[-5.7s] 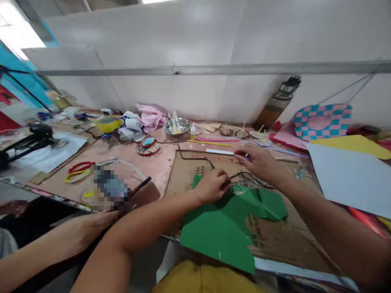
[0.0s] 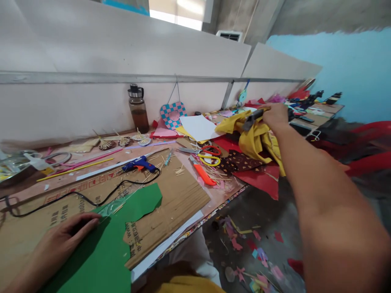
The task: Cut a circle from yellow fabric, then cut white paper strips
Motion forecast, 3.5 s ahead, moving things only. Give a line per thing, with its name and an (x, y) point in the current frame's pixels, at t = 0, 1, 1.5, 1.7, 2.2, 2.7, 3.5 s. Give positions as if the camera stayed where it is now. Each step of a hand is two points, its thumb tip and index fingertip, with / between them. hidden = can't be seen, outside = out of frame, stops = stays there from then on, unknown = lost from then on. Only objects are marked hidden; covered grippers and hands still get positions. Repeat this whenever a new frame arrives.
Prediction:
long yellow fabric piece: (257, 140) (245, 146) (242, 144) (247, 143) (236, 101) (169, 168) (143, 168)
crumpled yellow garment: (254, 129) (255, 138) (270, 139) stops
dark grey fabric scrap: (252, 119) (238, 130) stops
right hand: (260, 111)/(256, 108) (251, 130)/(250, 126) (246, 148)/(247, 141) (255, 136)/(251, 135) (253, 48)/(241, 51) (130, 138)/(124, 127) (163, 156)/(159, 155)

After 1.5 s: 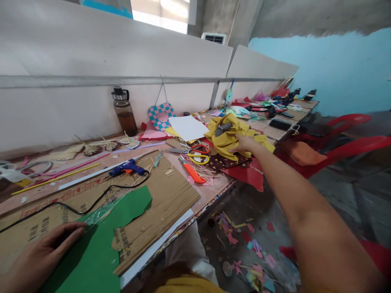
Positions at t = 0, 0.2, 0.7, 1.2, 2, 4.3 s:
long yellow fabric piece: (229, 142) (233, 140) (216, 102) (153, 170) (128, 173) (87, 183)
right hand: (233, 146)/(234, 138) (240, 134)/(236, 133) (226, 52)/(217, 55) (110, 143)/(105, 133) (148, 159)/(146, 158) (198, 114)/(190, 106)

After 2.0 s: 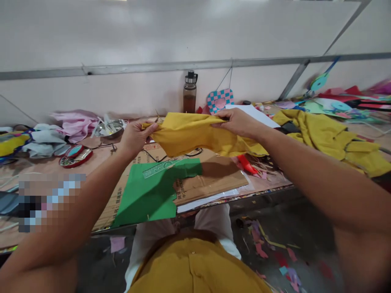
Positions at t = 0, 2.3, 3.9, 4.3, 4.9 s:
long yellow fabric piece: (195, 134) (159, 139) hidden hidden (182, 168)
dark grey fabric scrap: (287, 129) (287, 129) (259, 132) (256, 143) (256, 143)
right hand: (212, 127)/(208, 127) (270, 94)/(262, 84) (254, 147)/(257, 142) (249, 146)/(252, 141) (233, 140)/(231, 137)

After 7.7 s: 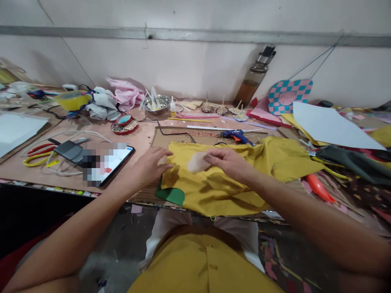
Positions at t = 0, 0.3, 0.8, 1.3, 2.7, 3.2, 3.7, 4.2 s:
white circle template: (199, 162) (178, 155) (187, 146) (179, 161) (177, 172) (178, 175) stops
left hand: (171, 168)/(171, 155) (175, 182)/(174, 151) (172, 158)/(165, 161) (170, 164)/(164, 158) (189, 139)/(189, 142) (155, 166)/(148, 162) (151, 171)/(144, 176) (172, 183)/(170, 185)
right hand: (201, 158)/(197, 164) (184, 158)/(175, 157) (191, 148)/(183, 145) (184, 164)/(175, 163) (180, 183)/(174, 178) (182, 182)/(176, 179) (185, 182)/(178, 180) (180, 188)/(174, 187)

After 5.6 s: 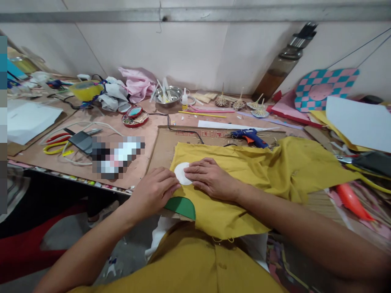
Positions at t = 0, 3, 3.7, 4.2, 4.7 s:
teal pen: hidden hidden (312, 108) (213, 154) (211, 156)
left hand: (180, 186)/(180, 188) (188, 190)/(190, 175) (195, 202)/(194, 177) (187, 178)/(190, 178) (184, 180)/(192, 175)
right hand: (191, 184)/(184, 179) (295, 138)/(286, 139) (279, 115)/(283, 118) (194, 151)/(197, 150) (193, 158)/(193, 157)

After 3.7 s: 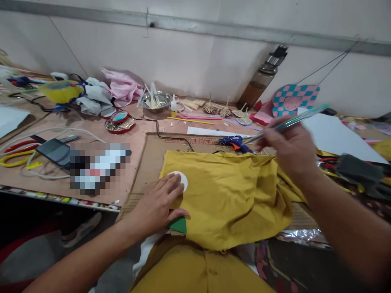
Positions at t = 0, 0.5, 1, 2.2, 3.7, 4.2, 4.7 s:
teal pen: (290, 123) (204, 164) (201, 165) (199, 168) stops
left hand: (186, 214)/(185, 188) (178, 189)/(180, 188) (174, 191)/(182, 185) stops
right hand: (263, 128)/(266, 130) (185, 161)/(188, 160) (184, 168)/(184, 167) (183, 170)/(183, 174) (183, 171)/(184, 175) stops

